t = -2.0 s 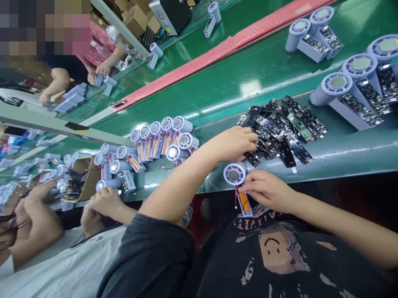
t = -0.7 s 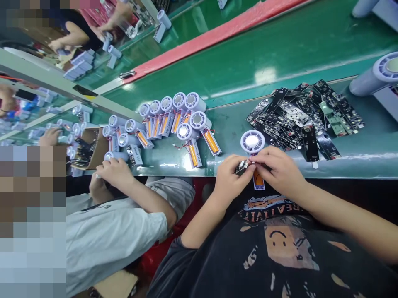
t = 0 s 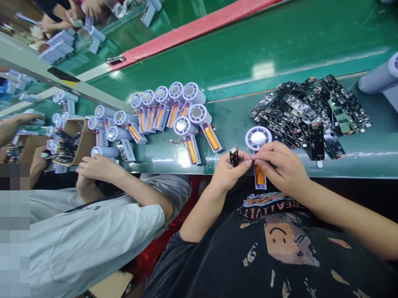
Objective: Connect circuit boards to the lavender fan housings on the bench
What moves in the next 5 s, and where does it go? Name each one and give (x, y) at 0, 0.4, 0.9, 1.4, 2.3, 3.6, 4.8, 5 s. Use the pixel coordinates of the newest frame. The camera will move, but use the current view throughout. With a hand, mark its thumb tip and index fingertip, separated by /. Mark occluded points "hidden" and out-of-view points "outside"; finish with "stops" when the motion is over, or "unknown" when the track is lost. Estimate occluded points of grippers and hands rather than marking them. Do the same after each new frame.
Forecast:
black circuit board: (234, 156) (235, 155) (239, 162) (244, 161) (244, 163) (252, 159) stops
left hand: (256, 161)/(249, 162) (254, 159)/(249, 161) (244, 164)/(244, 153) (245, 164)/(249, 156) (247, 165)/(249, 157) (257, 164)/(257, 151) (260, 168)/(260, 169) (262, 169)/(259, 174)
right hand: (258, 160)/(250, 161) (256, 159)/(251, 161) (253, 157)/(254, 163) (252, 158)/(255, 166) (263, 159)/(260, 156) (265, 161)/(267, 160) (266, 167)/(262, 169) (265, 168)/(262, 170)

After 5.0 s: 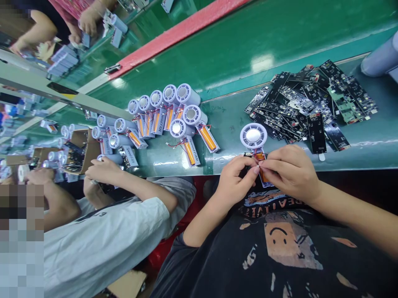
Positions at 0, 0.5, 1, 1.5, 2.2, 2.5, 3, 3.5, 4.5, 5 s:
black circuit board: (247, 156) (248, 157) (249, 159) (250, 161) (253, 166) (247, 160) (245, 160) hidden hidden hidden
left hand: (259, 167)/(257, 171) (256, 167)/(257, 165) (255, 164)/(259, 167) (255, 164)/(255, 151) (258, 170)/(261, 151) (251, 169)/(248, 150) (246, 166)/(250, 148) (251, 163)/(261, 157) (255, 163)/(266, 155) (258, 161)/(262, 160)
right hand: (262, 165)/(259, 167) (263, 163)/(260, 164) (260, 162)/(258, 162) (265, 153)/(267, 159) (263, 157)/(262, 160) (276, 150)/(273, 151) (267, 157)/(263, 158) (268, 159)/(260, 161) (268, 154)/(262, 158) (265, 159)/(262, 158)

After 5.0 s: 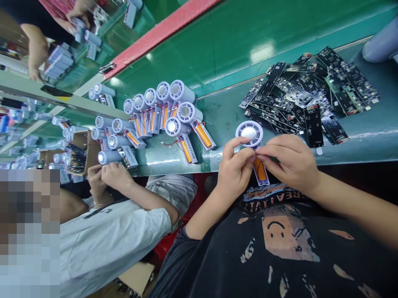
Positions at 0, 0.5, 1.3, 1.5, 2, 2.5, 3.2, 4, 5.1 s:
lavender fan housing with orange battery: (254, 150) (257, 149) (254, 149) (254, 149) (254, 149) (254, 147) (257, 147) (253, 150) (261, 155)
black circuit board: hidden (248, 154) (250, 155) (251, 154) (254, 157) (264, 161) (267, 173) (273, 166) (277, 153)
left hand: (252, 157)/(256, 155) (250, 157)/(248, 150) (252, 158)/(252, 150) (254, 158)/(253, 150) (257, 163)/(257, 154) (253, 212)/(256, 153) (255, 158)/(255, 157) (254, 155)/(254, 141) (254, 155)/(260, 128)
right hand: (260, 154)/(256, 154) (257, 152)/(259, 157) (258, 149)/(259, 159) (260, 149)/(262, 161) (257, 150)/(259, 152) (257, 169)/(273, 178) (257, 168)/(258, 180) (267, 162)/(264, 173) (274, 152)/(285, 162)

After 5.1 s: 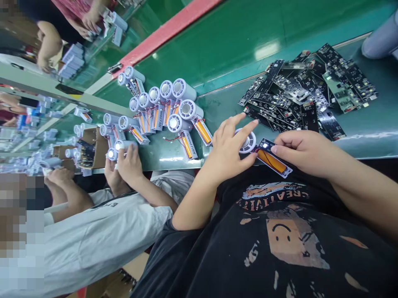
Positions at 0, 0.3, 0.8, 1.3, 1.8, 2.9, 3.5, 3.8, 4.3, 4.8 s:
black circuit board: (274, 149) (274, 154) (275, 153) (274, 152) (274, 148) (274, 149) (280, 151) (264, 148) (271, 149) (268, 148)
left hand: (252, 151)/(258, 124) (252, 151)/(255, 127) (251, 142)/(257, 131) (251, 151)/(257, 132) (255, 151)/(255, 132) (257, 153)/(257, 135) (257, 148)/(258, 147) (252, 154)/(262, 129) (251, 154)/(254, 135) (250, 154)/(254, 136)
right hand: (270, 148)/(281, 158) (271, 155)/(284, 163) (272, 154)/(288, 164) (270, 153)/(287, 163) (274, 150)/(268, 144) (268, 151)/(265, 148) (290, 159)/(287, 145) (266, 151)/(258, 147) (262, 149)/(259, 146) (265, 147)/(266, 153)

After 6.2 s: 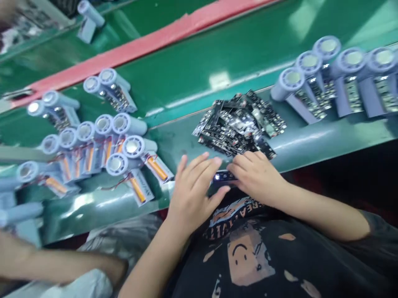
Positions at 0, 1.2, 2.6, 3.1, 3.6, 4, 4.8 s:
lavender fan housing with orange battery: (218, 176) (296, 99) (284, 105) stops
black circuit board: (225, 176) (307, 107) (300, 117) stops
lavender fan housing with orange battery: (146, 156) (146, 156) (167, 171) (184, 167) (183, 167) (170, 173) (178, 169)
left hand: (219, 183)/(222, 168) (279, 145)/(280, 121) (202, 171)/(209, 159) (175, 174)/(182, 157) (176, 182)/(185, 179) (177, 207)/(183, 190) (184, 182)/(186, 175)
right hand: (233, 177)/(234, 170) (290, 116)/(295, 108) unknown

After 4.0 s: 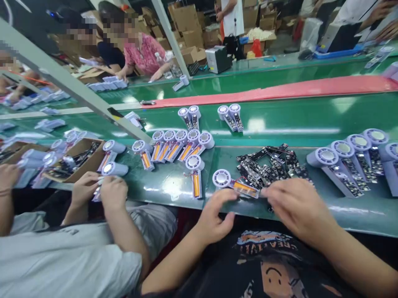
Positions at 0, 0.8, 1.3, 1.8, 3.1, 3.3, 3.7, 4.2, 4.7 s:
black circuit board: (251, 190) (228, 197) (220, 197) (216, 198) (215, 200) (217, 201) (215, 202) (216, 207) (217, 209)
left hand: (232, 211)/(237, 200) (226, 196)/(228, 192) (231, 197)/(231, 199) (228, 198)/(226, 200) (216, 202)/(210, 198) (221, 204)/(215, 203) (215, 207)/(217, 207) (216, 213)/(219, 215) (216, 217)/(216, 229)
right hand: (274, 195)/(264, 191) (235, 193)/(234, 193) (230, 194)/(230, 196) (230, 196)/(229, 199) (231, 194)/(230, 199) (231, 193)/(230, 199) (230, 190)/(232, 198) (231, 191)/(233, 199) (229, 193)/(228, 196)

